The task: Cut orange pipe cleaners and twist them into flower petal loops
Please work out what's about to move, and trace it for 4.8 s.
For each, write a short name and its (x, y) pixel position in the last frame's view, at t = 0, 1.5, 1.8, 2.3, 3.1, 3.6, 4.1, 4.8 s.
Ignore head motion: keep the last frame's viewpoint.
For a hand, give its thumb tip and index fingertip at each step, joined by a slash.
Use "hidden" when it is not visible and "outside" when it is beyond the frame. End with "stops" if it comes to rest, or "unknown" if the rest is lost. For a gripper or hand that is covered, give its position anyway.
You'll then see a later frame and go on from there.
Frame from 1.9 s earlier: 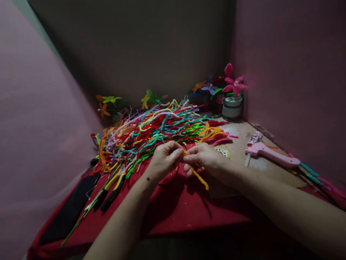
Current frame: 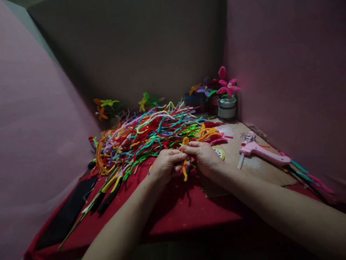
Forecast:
orange pipe cleaner: (185, 159) (189, 150) (190, 151) (188, 151) (185, 147) (183, 147) stops
left hand: (187, 155)/(188, 161) (189, 172)/(196, 164) (192, 177)/(195, 177) (186, 166)/(194, 165) (180, 160)/(181, 161) (183, 162)/(183, 165) (182, 162)/(183, 164) (187, 156)/(182, 162)
right hand: (181, 148)/(181, 150) (187, 142)/(190, 142) (186, 142)/(191, 142) (186, 143)/(189, 145) (183, 147)/(190, 155) (183, 151)/(188, 155) stops

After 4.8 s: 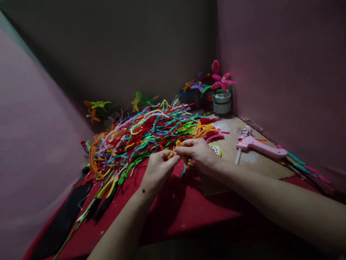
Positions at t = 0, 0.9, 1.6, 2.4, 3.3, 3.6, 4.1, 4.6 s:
left hand: (182, 156)/(179, 162) (179, 156)/(177, 157) (174, 156)/(176, 156) (171, 150)/(166, 147) (178, 159)/(176, 155) (183, 163)/(179, 150) (180, 154)/(181, 160) (180, 154)/(183, 158)
right hand: (176, 149)/(182, 155) (177, 147)/(183, 152) (178, 147)/(186, 153) (177, 146)/(184, 151) (178, 148)/(181, 149) (181, 143)/(184, 143) (178, 147)/(183, 149) (180, 141)/(183, 146)

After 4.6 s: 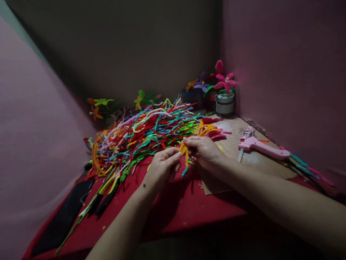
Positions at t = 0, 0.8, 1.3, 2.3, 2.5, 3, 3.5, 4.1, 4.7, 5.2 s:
orange pipe cleaner: (184, 148) (176, 143) (176, 143) (178, 142) (178, 142) (182, 145) (181, 143) (180, 148) (176, 142) (181, 145)
left hand: (183, 153)/(185, 157) (177, 150)/(176, 154) (177, 152)/(174, 154) (179, 151)/(178, 150) (180, 152)/(178, 152) (181, 153)/(177, 157) (182, 152)/(179, 154) (181, 155)/(180, 161) (178, 151)/(177, 155) (175, 157)/(179, 158)
right hand: (183, 139)/(185, 144) (179, 156)/(179, 158) (180, 146)/(184, 144) (178, 147)/(183, 154) (178, 147)/(181, 149) (183, 137)/(185, 142) (180, 146)/(184, 148) (180, 145)/(182, 145) (179, 150)/(183, 153) (182, 154)/(184, 154)

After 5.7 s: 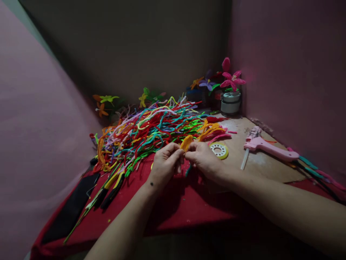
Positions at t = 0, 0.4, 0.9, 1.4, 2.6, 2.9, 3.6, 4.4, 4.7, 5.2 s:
right hand: (185, 156)/(184, 157) (187, 138)/(185, 142) (187, 138)/(195, 147) (188, 138)/(194, 143) (185, 140)/(184, 146) (184, 143)/(186, 151) (180, 148)/(177, 150) (183, 147)/(179, 147) (185, 147)/(180, 147) (187, 150)/(182, 149)

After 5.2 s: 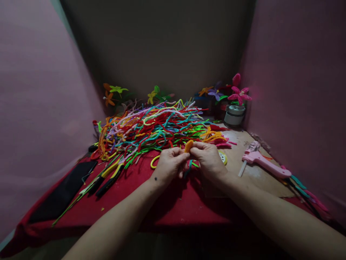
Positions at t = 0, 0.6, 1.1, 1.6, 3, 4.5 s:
orange pipe cleaner: (189, 146) (188, 149) (190, 145) (191, 143) (184, 167) (186, 167)
left hand: (191, 154)/(187, 161) (191, 156)/(187, 164) (190, 154)/(186, 162) (190, 152)/(189, 157) (185, 150)/(184, 155) (182, 153)/(185, 156)
right hand: (191, 152)/(186, 150) (189, 146)/(186, 143) (186, 148)/(182, 150) (186, 149)/(186, 153) (181, 164)/(184, 169) (183, 161)/(185, 167)

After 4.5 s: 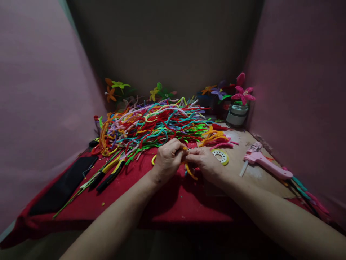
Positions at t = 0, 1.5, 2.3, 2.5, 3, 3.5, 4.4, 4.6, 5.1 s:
orange pipe cleaner: (188, 165) (193, 145) (196, 145) (196, 143) (193, 148) (197, 147) stops
left hand: (184, 151)/(187, 154) (187, 149)/(185, 152) (191, 156)/(191, 156) (187, 146)/(187, 147) (189, 155)/(188, 158) (189, 155)/(187, 157) (188, 151)/(189, 153) (190, 154)/(191, 151) (191, 157)/(190, 161)
right hand: (184, 159)/(186, 165) (190, 150)/(190, 151) (191, 148)/(192, 153) (192, 146)/(190, 149) (190, 149)/(188, 153) (190, 152)/(196, 155) (191, 148)/(192, 152) (193, 149)/(198, 154) (192, 150)/(191, 153)

